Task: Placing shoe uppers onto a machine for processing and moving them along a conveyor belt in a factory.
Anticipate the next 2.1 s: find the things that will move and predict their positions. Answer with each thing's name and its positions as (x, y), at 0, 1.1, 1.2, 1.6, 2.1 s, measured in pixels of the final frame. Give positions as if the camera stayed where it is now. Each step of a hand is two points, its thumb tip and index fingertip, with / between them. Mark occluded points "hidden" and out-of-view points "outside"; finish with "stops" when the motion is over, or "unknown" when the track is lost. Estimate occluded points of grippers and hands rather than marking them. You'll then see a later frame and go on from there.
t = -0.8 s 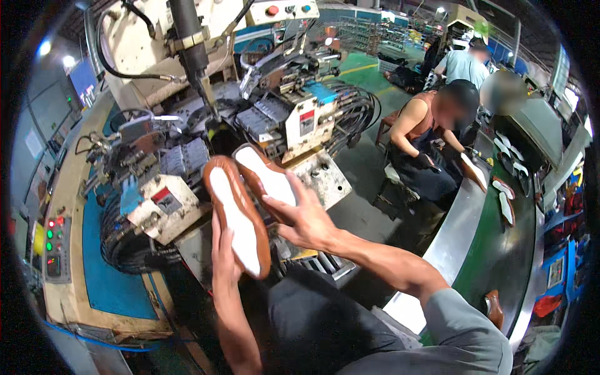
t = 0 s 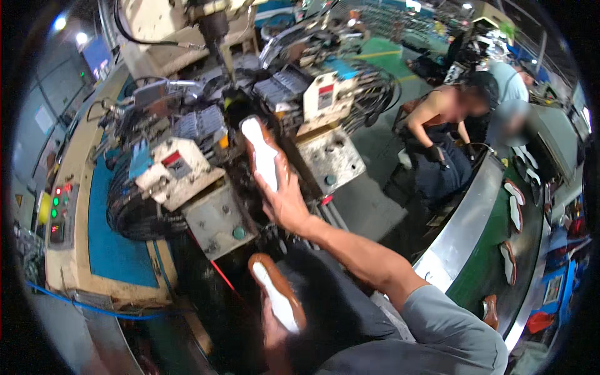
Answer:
brown shoe with white insole: (277, 293) (255, 282) (242, 301) (181, 362) outside
brown shoe with white insole: (262, 155) (240, 117) (244, 121) stops
left hand: (267, 301)/(274, 288) (252, 298)/(243, 279) (238, 314)/(228, 299) (203, 370)/(185, 364) outside
right hand: (266, 202)/(255, 171) (241, 148)/(233, 124) (265, 171)/(244, 151) (379, 240)/(376, 239) (379, 245)/(377, 240)

